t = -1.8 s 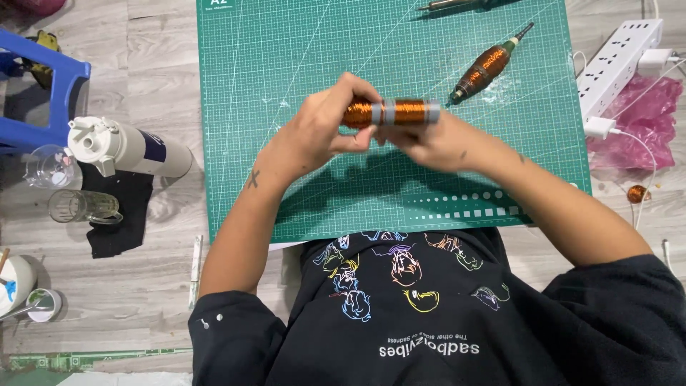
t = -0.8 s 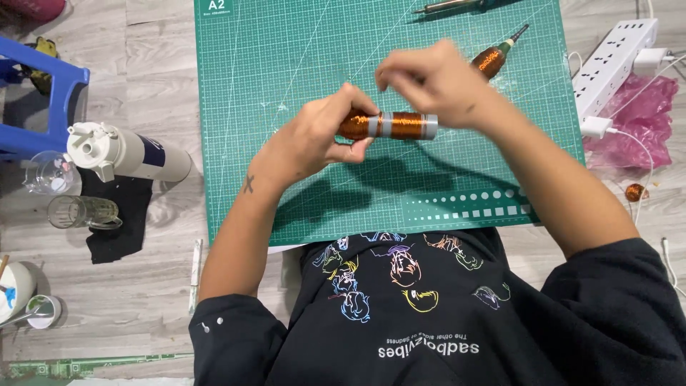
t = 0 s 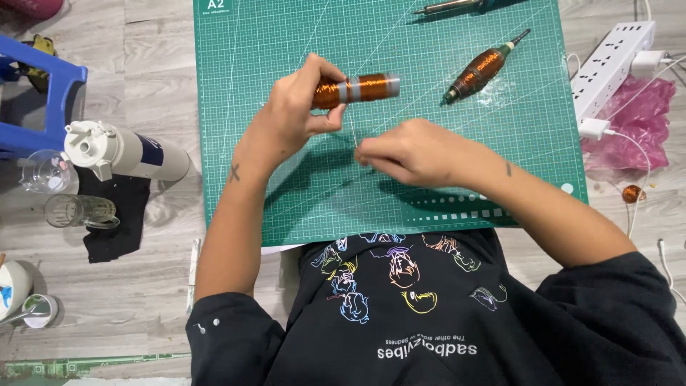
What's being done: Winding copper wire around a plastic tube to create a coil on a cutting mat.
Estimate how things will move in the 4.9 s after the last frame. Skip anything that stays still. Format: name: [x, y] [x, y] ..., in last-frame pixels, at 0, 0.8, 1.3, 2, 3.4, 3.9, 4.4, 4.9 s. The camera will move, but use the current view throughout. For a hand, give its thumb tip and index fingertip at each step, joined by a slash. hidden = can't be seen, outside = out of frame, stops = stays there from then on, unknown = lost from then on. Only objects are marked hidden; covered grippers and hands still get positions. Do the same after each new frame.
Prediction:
grey plastic tube wound with copper wire: [352, 90] [369, 124] [368, 124] [372, 126] [372, 98] [363, 86] [279, 36] [131, 7]
spindle-shaped spool of copper wire: [480, 72] [480, 72] [480, 72] [480, 72] [480, 72] [462, 74] [475, 65] [475, 74]
left hand: [341, 110]/[335, 77] [358, 145]/[355, 110] [355, 143]/[356, 112] [357, 144]/[363, 110] [364, 115]/[370, 87] [356, 104]/[361, 76] [275, 54]/[275, 26] [147, 16]/outside
right hand: [371, 161]/[369, 163] [381, 95]/[376, 97] [382, 98]/[376, 99] [390, 91]/[385, 96] [443, 65]/[440, 27] [473, 99]/[487, 46] [493, 83]/[493, 34] [503, 92]/[491, 58]

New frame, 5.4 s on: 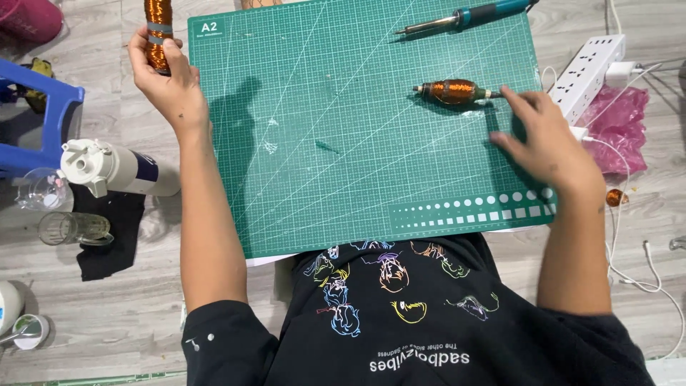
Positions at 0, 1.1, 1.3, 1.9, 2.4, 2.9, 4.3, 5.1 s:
grey plastic tube wound with copper wire: [159, 30] [228, 74] [221, 60] [203, 42] [200, 47] [205, 51] [183, 42] [188, 44]
spindle-shaped spool of copper wire: [453, 92] [453, 92] [453, 92] [453, 92] [453, 92] [453, 92] [453, 59] [456, 67]
left hand: [170, 41]/[152, 22] [233, 88]/[215, 71] [226, 78]/[209, 57] [205, 59]/[195, 43] [203, 62]/[192, 49] [208, 62]/[196, 51] [191, 52]/[179, 38] [194, 51]/[184, 44]
right hand: [491, 138]/[503, 87] [520, 218]/[528, 214] [525, 220]/[529, 219] [594, 138]/[587, 117] [534, 142]/[550, 106] [436, 110]/[448, 44] [467, 63]/[467, 57] [466, 52]/[464, 57]

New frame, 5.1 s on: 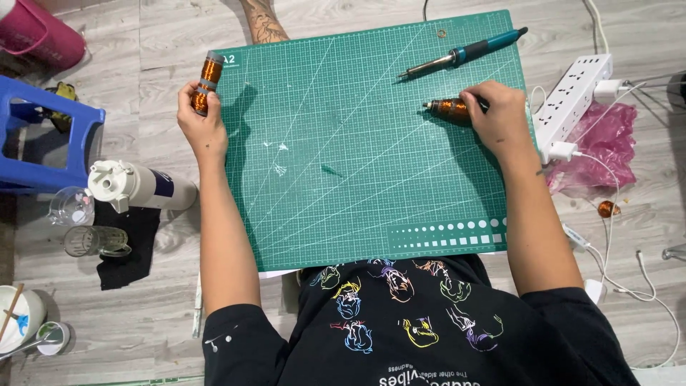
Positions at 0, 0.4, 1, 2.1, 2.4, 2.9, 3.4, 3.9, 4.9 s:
grey plastic tube wound with copper wire: [207, 84] [203, 81] [238, 87] [343, 116] [359, 135] [368, 142] [373, 156] [350, 122] [350, 123]
left hand: [212, 90]/[203, 83] [209, 88]/[201, 79] [242, 99]/[236, 78] [341, 129]/[336, 109] [353, 146]/[347, 126] [360, 151]/[356, 131] [364, 166]/[362, 147] [345, 132]/[337, 115] [344, 137]/[336, 116]
right hand: [464, 91]/[462, 95] [447, 120]/[456, 96] [460, 107]/[455, 75] [361, 143]/[355, 140] [381, 129]/[374, 130] [378, 153]/[377, 160] [387, 117]/[380, 125] [370, 156]/[359, 155] [370, 149]/[353, 146]

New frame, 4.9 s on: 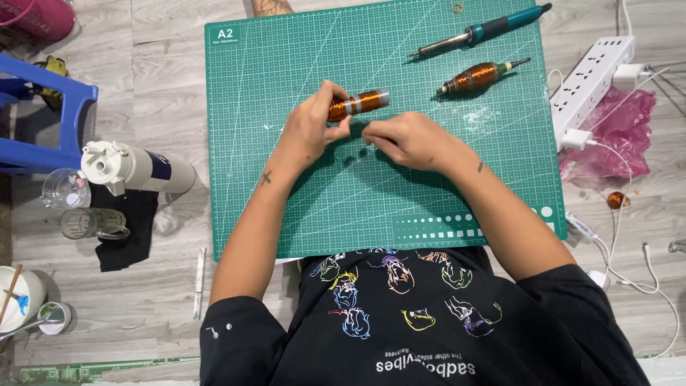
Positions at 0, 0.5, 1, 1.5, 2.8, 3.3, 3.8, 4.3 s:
grey plastic tube wound with copper wire: [356, 105] [361, 112] [378, 139] [382, 149] [348, 152] [336, 134] [338, 154] [361, 180]
left hand: [349, 119]/[341, 97] [355, 120]/[348, 102] [372, 147]/[367, 125] [374, 157]/[372, 137] [348, 170]/[338, 138] [332, 154]/[319, 125] [331, 166]/[325, 146] [352, 189]/[354, 166]
right hand: [376, 133]/[358, 129] [378, 137]/[369, 142] [385, 132]/[378, 133] [392, 106]/[385, 118] [364, 157]/[361, 159] [355, 182]/[341, 188] [363, 168]/[349, 179] [380, 154]/[369, 166]

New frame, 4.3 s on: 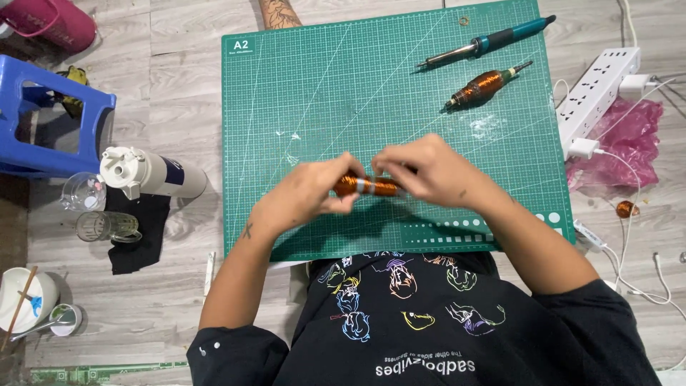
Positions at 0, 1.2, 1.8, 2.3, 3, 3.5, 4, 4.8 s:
grey plastic tube wound with copper wire: [367, 186] [350, 140] [347, 143] [340, 139] [337, 142] [339, 137] [342, 141] [361, 106]
left hand: [358, 195]/[360, 172] [348, 149]/[359, 131] [345, 152]/[353, 134] [339, 149]/[349, 130] [336, 152]/[346, 133] [339, 149]/[348, 129] [340, 154]/[350, 133] [356, 121]/[361, 95]
right hand: [386, 161]/[375, 173] [537, 166]/[533, 163] [505, 191]/[503, 191] [497, 203]/[495, 205] [499, 175]/[499, 180] unknown

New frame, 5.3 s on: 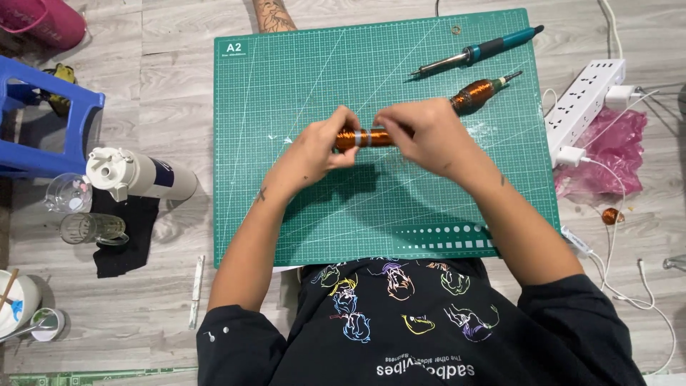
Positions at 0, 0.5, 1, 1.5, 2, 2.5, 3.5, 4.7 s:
grey plastic tube wound with copper wire: [367, 137] [351, 123] [370, 169] [334, 98] [298, 74] [325, 84] [327, 85] [299, 76]
left hand: [356, 150]/[353, 130] [345, 136]/[341, 113] [361, 178]/[364, 159] [329, 115]/[343, 92] [293, 87]/[308, 80] [318, 99]/[332, 85] [325, 103]/[335, 80] [297, 91]/[303, 78]
right hand: [386, 119]/[377, 118] [369, 154]/[361, 161] [383, 147]/[374, 150] [396, 106]/[372, 86] [369, 131]/[360, 131] [380, 125]/[365, 119] [414, 87]/[411, 82] [450, 71]/[436, 71]

